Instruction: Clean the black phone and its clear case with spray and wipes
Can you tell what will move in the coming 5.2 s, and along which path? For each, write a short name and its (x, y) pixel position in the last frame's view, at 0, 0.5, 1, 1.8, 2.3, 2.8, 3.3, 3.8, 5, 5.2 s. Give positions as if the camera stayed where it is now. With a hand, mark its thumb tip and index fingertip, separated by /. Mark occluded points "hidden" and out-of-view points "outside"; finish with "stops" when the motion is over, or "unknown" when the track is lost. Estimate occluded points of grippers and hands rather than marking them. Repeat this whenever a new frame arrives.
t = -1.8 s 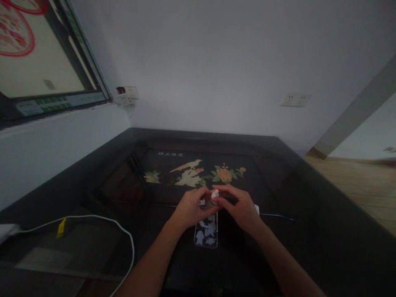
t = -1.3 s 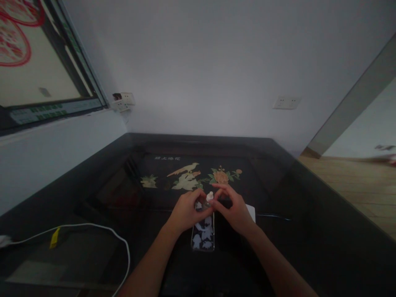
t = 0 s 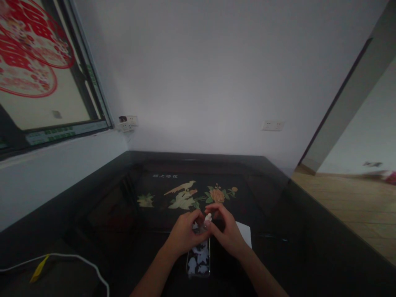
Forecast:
small clear spray bottle: (204, 228) (204, 228) (204, 226) (203, 226) (183, 213) (184, 214) (186, 214) (186, 214) (184, 214) (183, 217)
white spray nozzle with tube: (208, 219) (207, 218) (206, 217) (216, 204) (246, 202) (247, 212) (248, 212) (254, 207) (183, 205) (183, 209)
left hand: (208, 231)/(204, 226) (207, 231)/(204, 225) (207, 230)/(204, 224) (210, 231)/(203, 224) (188, 210)/(183, 211) (190, 212)/(182, 211) (188, 208)/(184, 202) (175, 203)/(177, 199) (188, 219)/(189, 210) (188, 219)/(191, 208)
right hand: (207, 222)/(207, 210) (206, 223)/(207, 208) (206, 223)/(206, 207) (216, 208)/(216, 201) (246, 201)/(245, 199) (246, 212)/(245, 210) (246, 212)/(245, 210) (257, 205)/(253, 204) (184, 205)/(184, 203) (183, 210)/(184, 207)

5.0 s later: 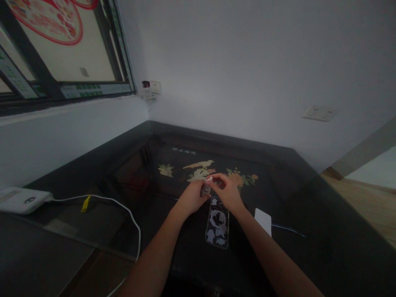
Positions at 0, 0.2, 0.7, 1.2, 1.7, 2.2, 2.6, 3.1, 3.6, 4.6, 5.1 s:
clear phone case with stickers: (218, 221) (218, 221) (218, 221) (218, 221) (218, 221) (218, 221) (218, 221) (218, 221) (218, 221) (220, 219) (232, 213)
white folded wipe: (263, 222) (263, 222) (263, 222) (263, 222) (263, 222) (263, 222) (263, 222) (263, 222) (261, 222) (249, 193) (242, 196)
left hand: (209, 195)/(210, 187) (209, 195)/(212, 186) (210, 195)/(211, 189) (210, 195)/(212, 190) (211, 196)/(211, 192) (211, 196)/(213, 191) (212, 197)/(213, 188) (211, 196)/(211, 190) (206, 176)/(199, 169) (213, 210)/(211, 211) (230, 199)/(229, 199)
right hand: (209, 181)/(208, 180) (206, 186)/(207, 183) (214, 183)/(211, 178) (205, 190)/(207, 178) (206, 189)/(209, 177) (208, 189)/(207, 177) (211, 188)/(206, 179) (234, 193)/(233, 191) (264, 217)/(263, 214) (250, 193)/(249, 193) (244, 205)/(238, 198)

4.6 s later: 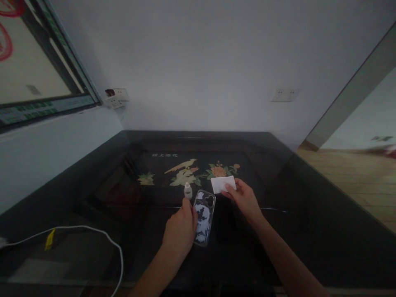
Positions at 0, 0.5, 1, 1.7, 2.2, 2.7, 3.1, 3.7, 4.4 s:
clear phone case with stickers: (203, 217) (212, 208) (209, 203) (212, 210) (208, 204) (210, 209) (209, 207) (207, 208) (205, 213)
white folded wipe: (223, 185) (216, 189) (207, 219) (216, 190) (210, 219) (226, 187) (211, 203) (221, 202) (216, 192)
left hand: (194, 210)/(193, 211) (207, 195)/(208, 195) (203, 195)/(204, 196) (206, 199)/(206, 196) (202, 196)/(202, 194) (206, 199)/(204, 196) (202, 197)/(200, 196) (204, 199)/(204, 197) (203, 195)/(218, 209)
right hand: (225, 184)/(226, 184) (221, 198)/(214, 192) (215, 225)/(206, 222) (222, 198)/(215, 193) (217, 225)/(210, 221) (227, 190)/(226, 188) (215, 211)/(207, 205) (222, 199)/(225, 199) (216, 203)/(212, 197)

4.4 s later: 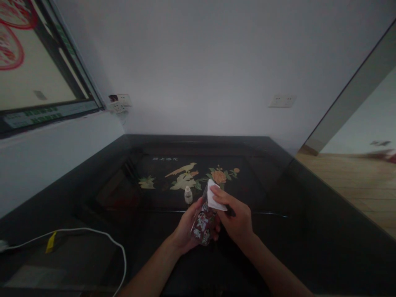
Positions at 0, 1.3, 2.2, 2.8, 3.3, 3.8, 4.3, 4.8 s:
clear phone case with stickers: (205, 217) (201, 211) (210, 213) (202, 206) (200, 211) (207, 225) (206, 221) (207, 219)
white folded wipe: (215, 196) (212, 211) (229, 187) (201, 238) (230, 203) (239, 184) (237, 186) (235, 187)
left hand: (203, 198)/(217, 213) (196, 195)/(210, 200) (205, 203)/(217, 204) (193, 194)/(212, 201) (195, 195)/(213, 200) (209, 215)/(208, 211) (209, 216)/(196, 214) (211, 214)/(195, 210)
right hand: (216, 206)/(212, 200) (214, 221)/(209, 214) (232, 188)/(232, 185) (205, 250)/(193, 243) (228, 198)/(231, 201) (239, 181)/(239, 181) (237, 182)/(238, 184) (235, 183)/(237, 185)

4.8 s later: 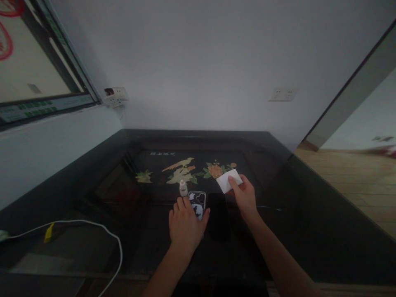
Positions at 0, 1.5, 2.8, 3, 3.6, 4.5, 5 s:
clear phone case with stickers: (196, 211) (195, 225) stops
black phone: (218, 216) (218, 209) (203, 209) (202, 209) (203, 198) (202, 202) (212, 210)
white folded wipe: (229, 181) (232, 179) (217, 184) (216, 187) (202, 213) (231, 180) (230, 181)
left hand: (204, 207)/(190, 203) (230, 211)/(213, 204) (202, 189)/(217, 203) (200, 189)/(216, 204) (198, 188)/(215, 195) (198, 188)/(218, 194) (208, 193)/(212, 194)
right hand: (229, 177)/(231, 179) (234, 175)/(235, 177) (217, 194)/(213, 189) (215, 198)/(210, 192) (206, 223)/(198, 219) (234, 183)/(235, 183) (228, 187)/(225, 182)

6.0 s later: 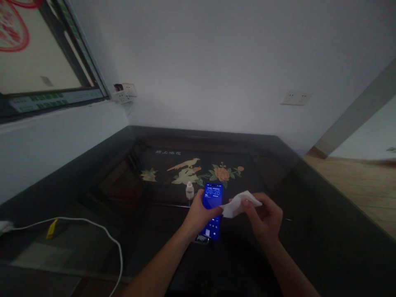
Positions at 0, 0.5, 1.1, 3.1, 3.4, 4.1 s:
white folded wipe: (240, 204) (242, 195) (220, 195) (242, 185) (223, 193) (239, 194)
right hand: (241, 202)/(241, 203) (245, 191)/(246, 193) (224, 204)/(216, 195) (248, 184)/(246, 184) (230, 198)/(222, 190) (243, 184)/(240, 185)

